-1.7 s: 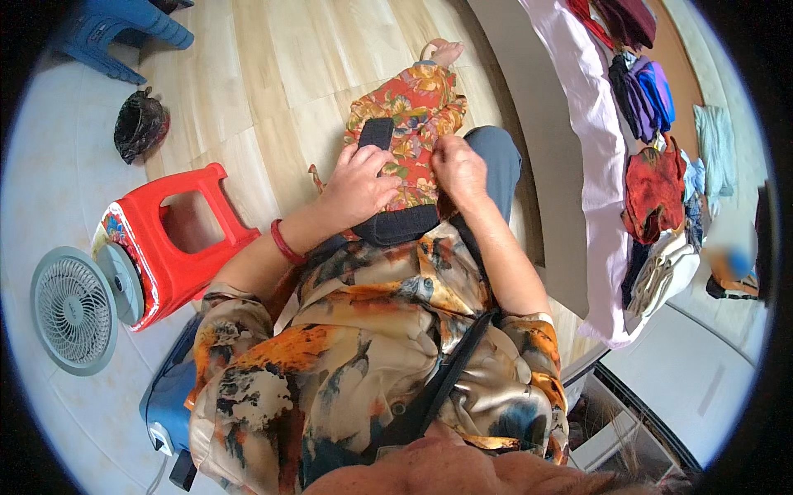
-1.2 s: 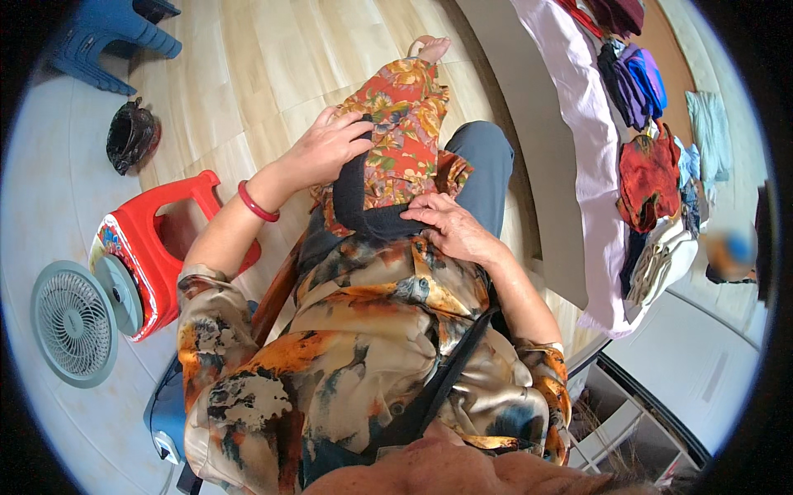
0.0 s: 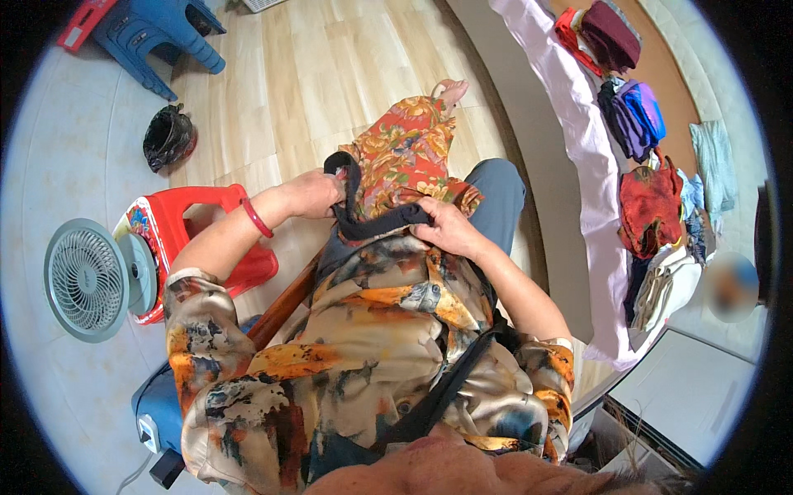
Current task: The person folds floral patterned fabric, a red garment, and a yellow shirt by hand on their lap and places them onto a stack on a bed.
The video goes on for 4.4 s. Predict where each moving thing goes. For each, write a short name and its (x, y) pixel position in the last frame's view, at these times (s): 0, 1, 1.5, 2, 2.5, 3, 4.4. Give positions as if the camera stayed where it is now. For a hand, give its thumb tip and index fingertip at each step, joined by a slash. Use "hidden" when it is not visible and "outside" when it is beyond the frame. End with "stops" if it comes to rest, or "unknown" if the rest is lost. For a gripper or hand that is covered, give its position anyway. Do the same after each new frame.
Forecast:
red floral pants with black waistband: (399, 167) (618, 80) (685, 75) (650, 68) (648, 130) (485, 167) (400, 176)

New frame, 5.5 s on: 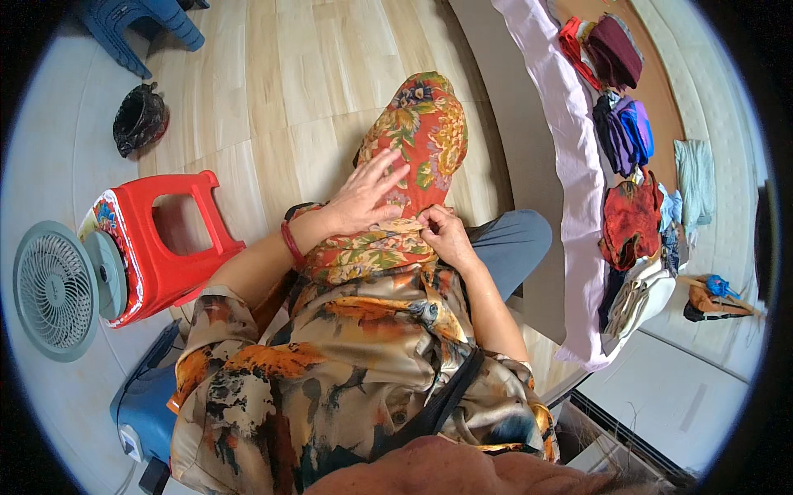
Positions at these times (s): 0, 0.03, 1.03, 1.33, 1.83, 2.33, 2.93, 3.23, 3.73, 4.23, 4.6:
red floral pants with black waistband: (413, 179) (413, 179) (392, 181) (382, 180) (376, 162) (422, 156) (558, 102) (590, 89) (607, 104) (604, 119) (605, 126)
left hand: (400, 208)/(404, 163) (401, 205)/(402, 159) (358, 152)/(370, 163) (348, 147)/(366, 157) (322, 90)/(344, 90) (525, 67)/(509, 45) (477, 23)/(488, 3) unknown
right hand: (424, 229)/(423, 222) (424, 229)/(422, 222) (424, 231)/(422, 226) (421, 228)/(420, 223) (445, 214)/(446, 203) (524, 75)/outside unknown

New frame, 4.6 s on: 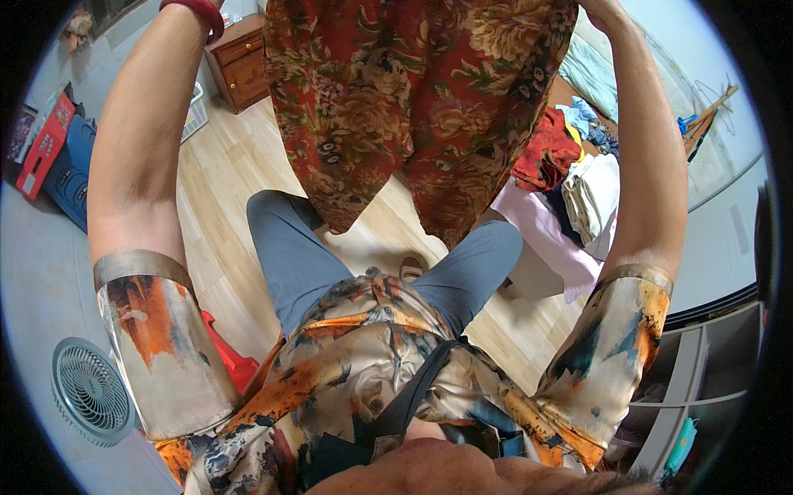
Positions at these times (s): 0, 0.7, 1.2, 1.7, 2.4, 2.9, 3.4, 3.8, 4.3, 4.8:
red floral pants with black waistband: (415, 99) (421, 108) (428, 102) (444, 89) (374, 104) (408, 109) (390, 113) (359, 96) (308, 84) (381, 76)

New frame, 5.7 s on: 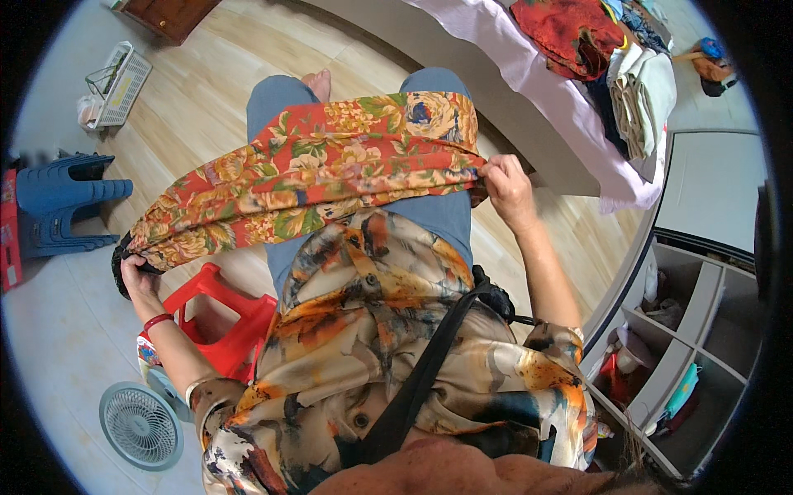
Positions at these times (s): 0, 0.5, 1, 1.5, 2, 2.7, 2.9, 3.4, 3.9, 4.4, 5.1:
red floral pants with black waistband: (322, 167) (320, 170) (298, 177) (318, 169) (324, 171) (335, 160) (336, 160) (361, 161) (348, 163) (377, 161) (370, 140)
left hand: (140, 260)/(140, 233) (148, 258)/(148, 239) (150, 258)/(146, 243) (141, 265)/(142, 245) (136, 264)/(142, 244) (135, 262)/(145, 242) (134, 264)/(144, 245) (138, 262)/(148, 249) (149, 258)/(154, 247) (276, 130)/(274, 116) (481, 168)/(489, 158)
right hand: (489, 175)/(485, 171) (472, 182)/(471, 169) (455, 164)/(462, 160) (460, 180)/(470, 173) (499, 176)/(499, 171) (475, 188)/(469, 189) (481, 184)/(479, 185) (540, 174)/(540, 172) (517, 207)/(516, 201) (516, 197)/(516, 190) (517, 180)/(515, 173)

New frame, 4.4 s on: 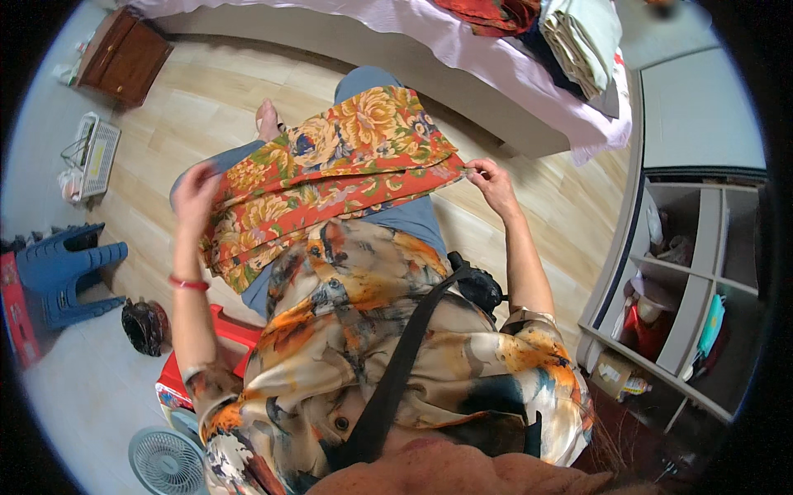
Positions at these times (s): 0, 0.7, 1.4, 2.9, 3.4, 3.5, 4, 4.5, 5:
red floral pants with black waistband: (316, 179) (292, 168) (273, 169) (307, 174) (328, 163) (331, 162) (330, 164) (328, 165) (311, 186)
left hand: (214, 183)/(210, 170) (412, 160)/(419, 148) (419, 114)/(427, 109) (238, 231)/(234, 228) (246, 237)/(249, 229) (245, 234)/(246, 225) (235, 219)/(227, 212) (226, 218)/(222, 216) (197, 254)/(196, 256)
right hand: (469, 176)/(468, 169) (457, 162)/(455, 154) (442, 119)/(439, 109) (668, 49)/(658, 42) (657, 88)/(648, 80) (652, 90)/(644, 83) (631, 95)/(621, 89) (623, 99)/(615, 91) (630, 87)/(621, 84)

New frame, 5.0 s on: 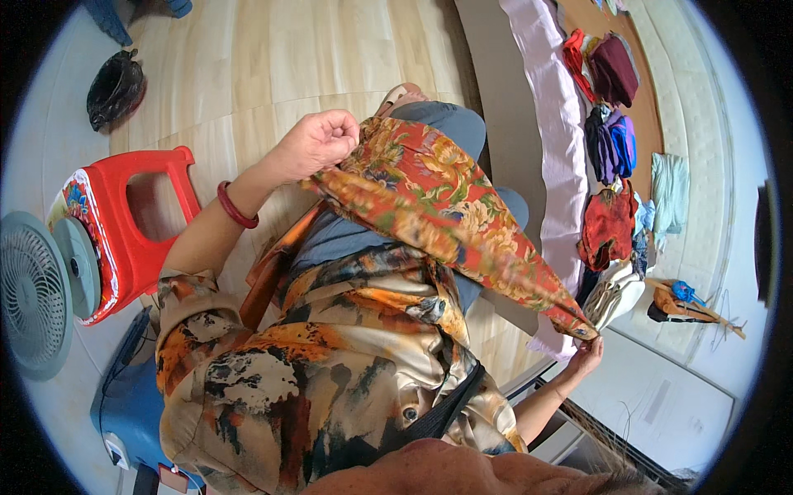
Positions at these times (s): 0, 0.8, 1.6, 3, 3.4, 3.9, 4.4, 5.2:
red floral pants with black waistband: (446, 217) (436, 204) (436, 205) (431, 224) (456, 236) (478, 264) (491, 231) (585, 165)
left hand: (354, 149)/(354, 150) (305, 167)/(309, 161) (318, 153)/(326, 139) (320, 149)/(319, 147) (332, 152)/(329, 151) (402, 145)/(399, 135) (355, 94)/(350, 81) outside
right hand: (599, 336)/(596, 331) (590, 340)/(588, 334) (589, 335)/(587, 330) (584, 343)/(582, 339) (604, 378)/(605, 370) (609, 415)/(615, 407) (597, 367)/(598, 362) (626, 350)/(625, 344)

